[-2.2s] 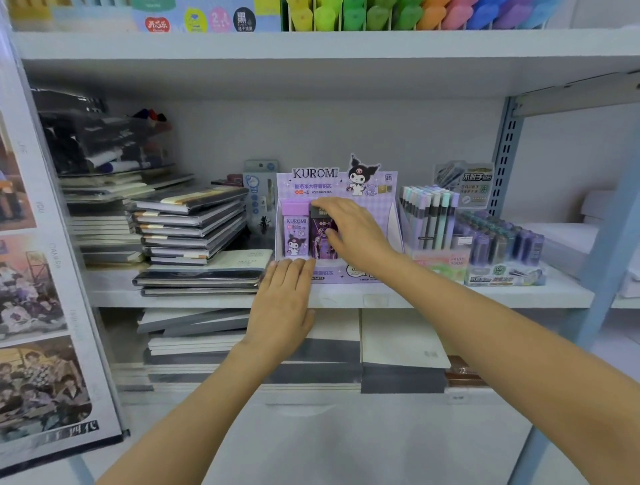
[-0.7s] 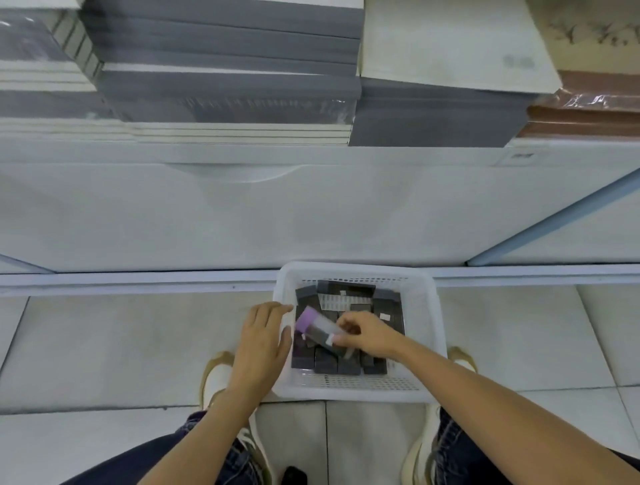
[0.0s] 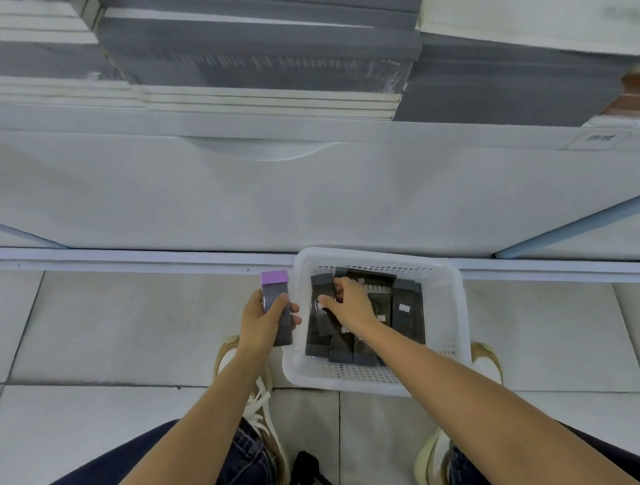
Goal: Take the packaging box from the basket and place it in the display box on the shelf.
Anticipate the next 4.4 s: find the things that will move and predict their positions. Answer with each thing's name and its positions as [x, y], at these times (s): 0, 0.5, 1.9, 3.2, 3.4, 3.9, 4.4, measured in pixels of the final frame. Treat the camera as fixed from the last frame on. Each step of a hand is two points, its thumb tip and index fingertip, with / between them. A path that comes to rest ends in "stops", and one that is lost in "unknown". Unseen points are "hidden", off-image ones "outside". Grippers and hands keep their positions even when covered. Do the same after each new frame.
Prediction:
purple Kuromi pencil lead box: [277, 307] [280, 307] [269, 277] hidden hidden hidden hidden
black lead box with orange artwork: [324, 303] [319, 321] [297, 286] hidden hidden hidden hidden
left hand: [283, 292]/[282, 293] [288, 294]/[285, 295] [337, 245]/[324, 241] unknown
right hand: [320, 295]/[329, 283] [319, 306]/[324, 288] [346, 178]/[336, 183] unknown

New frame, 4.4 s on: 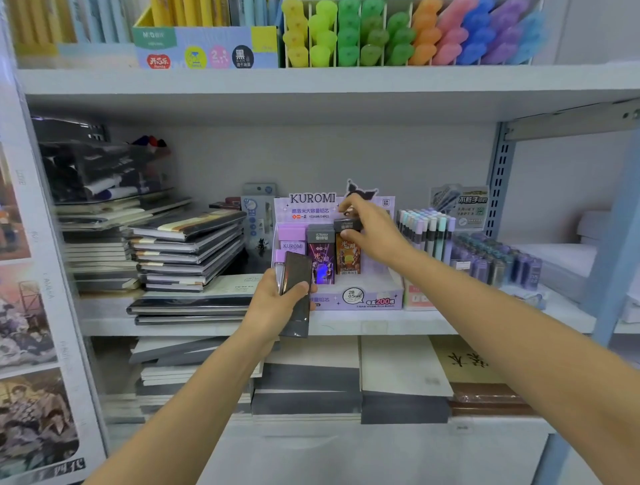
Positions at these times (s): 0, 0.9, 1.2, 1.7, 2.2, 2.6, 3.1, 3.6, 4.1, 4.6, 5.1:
purple Kuromi pencil lead box: [280, 272] [301, 270] [290, 273] [306, 276] [318, 283] [297, 279] [299, 289] [298, 290] [319, 282] [316, 266] [300, 248]
black lead box with orange artwork: [296, 293] [323, 284] [323, 276] [344, 253] [359, 282] [366, 231] [354, 248] [349, 252] [350, 258] stops
left hand: [305, 281]/[301, 270] [333, 280]/[325, 266] [318, 267]/[314, 269] [331, 262]/[327, 256] [348, 277]/[331, 263] [318, 269]/[306, 253] [315, 289]/[309, 268] [315, 288]/[308, 267] [299, 260]/[336, 277] [307, 288]/[291, 269] [295, 328]/[286, 284]
right hand: [342, 233]/[340, 217] [338, 247]/[334, 234] [351, 271]/[340, 251] [368, 257]/[360, 270] [361, 249]/[350, 229] [377, 212]/[376, 201] [361, 227]/[356, 219] [355, 235]/[351, 221] [332, 246]/[326, 237] [331, 241]/[328, 228] [304, 238]/[301, 219]

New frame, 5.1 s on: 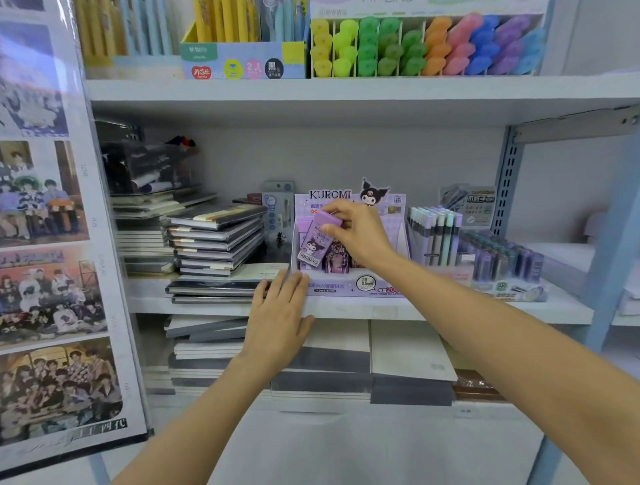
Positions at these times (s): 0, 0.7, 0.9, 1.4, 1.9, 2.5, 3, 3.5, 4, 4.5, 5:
black lead box with purple artwork: hidden hidden hidden hidden outside outside outside outside outside outside [378, 471]
black lead box with brown artwork: hidden hidden hidden hidden outside outside outside outside outside outside [339, 479]
left hand: [313, 310]/[305, 271] [310, 314]/[304, 275] [309, 313]/[304, 274] [307, 318]/[303, 276] outside outside outside outside outside outside [342, 452]/[350, 464]
right hand: [322, 229]/[320, 213] [308, 230]/[304, 212] [306, 231]/[300, 212] [313, 250]/[306, 219] outside outside outside outside outside outside [382, 476]/[374, 468]

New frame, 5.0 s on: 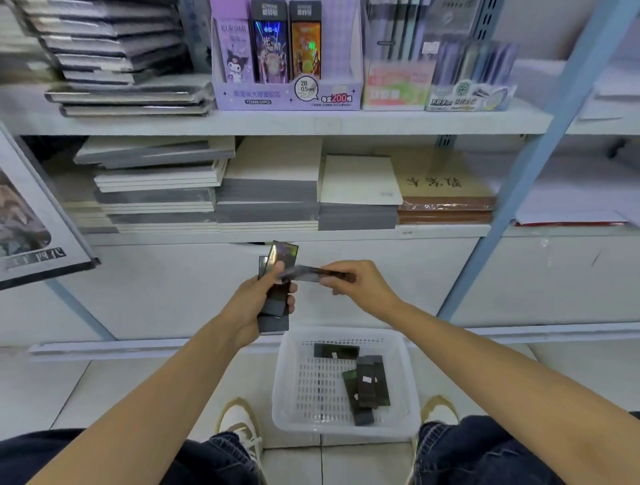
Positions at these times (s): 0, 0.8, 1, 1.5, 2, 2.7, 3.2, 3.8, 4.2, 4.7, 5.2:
black lead box with purple artwork: [318, 274] [301, 156] [296, 86] [263, 8] [259, 26] [265, 21] stops
black lead box with brown artwork: [279, 278] [255, 135] [242, 80] [195, 58] [197, 59] [243, 41] [283, 28] [317, 56] outside [306, 16] [301, 26]
black lead box with brown artwork: [270, 310] [233, 140] [213, 78] [163, 47] [169, 46] [218, 76] [232, 58] [269, 69] [250, 64] [244, 75] [246, 82]
left hand: [285, 263]/[294, 273] [295, 162]/[282, 151] [274, 102]/[271, 109] [212, 67]/[219, 71] [216, 65]/[221, 68] [257, 56]/[259, 62] outside/[266, 42] [310, 81]/[298, 71] [271, 60]/[270, 60] [260, 73]/[259, 59] [261, 74]/[261, 61]
right hand: [323, 280]/[317, 275] [301, 118]/[295, 87] [299, 52]/[289, 25] outside [263, 14]/outside [272, 15]/outside [318, 47]/[311, 36] [315, 26]/outside outside [313, 6]/outside [309, 19]/[304, 0]

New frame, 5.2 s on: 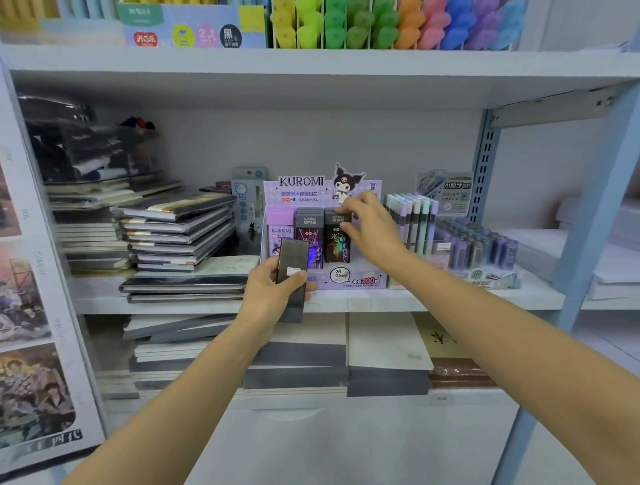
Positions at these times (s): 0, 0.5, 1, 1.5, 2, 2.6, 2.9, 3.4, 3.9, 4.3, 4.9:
black lead box with brown artwork: [338, 235] [346, 223] [346, 223] hidden hidden hidden hidden hidden hidden hidden hidden
black lead box with brown artwork: [292, 279] [324, 281] [329, 256] [351, 265] [346, 226] [340, 237] stops
left hand: [304, 269]/[303, 257] [336, 275]/[332, 267] [308, 223]/[334, 252] [345, 270]/[345, 272] [320, 309]/[317, 267] [317, 310]/[317, 270] [315, 313]/[317, 272] outside/[329, 477] outside outside outside
right hand: [342, 223]/[338, 210] [335, 244]/[328, 232] [365, 256]/[353, 241] [356, 238]/[352, 207] [358, 212]/[359, 198] [345, 226]/[340, 207] [346, 234]/[341, 207] [356, 460]/[352, 461] outside outside outside

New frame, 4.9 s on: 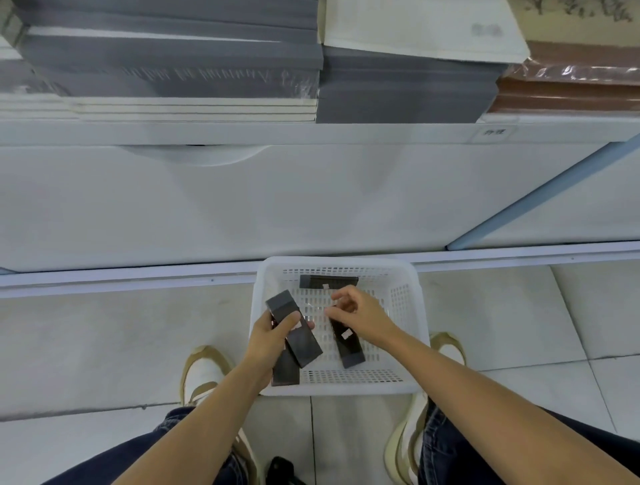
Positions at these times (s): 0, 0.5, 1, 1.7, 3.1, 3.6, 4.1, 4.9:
black lead box with white sticker: [294, 328] [294, 324] [285, 283] [267, 277] hidden hidden hidden hidden
black lead box with white sticker: [285, 368] [291, 374] [287, 365] [274, 358] [149, 92] outside outside outside
black lead box with white sticker: [347, 340] [337, 330] [297, 323] [279, 320] hidden hidden hidden hidden
black lead box with purple artwork: [329, 282] [329, 282] [329, 282] [314, 296] hidden hidden hidden hidden
left hand: [298, 311]/[297, 308] [303, 310]/[300, 306] [301, 305]/[290, 302] [279, 298]/[271, 297] unknown
right hand: [324, 310]/[330, 299] [336, 324]/[341, 316] [321, 301]/[320, 292] [330, 297]/[328, 293] unknown

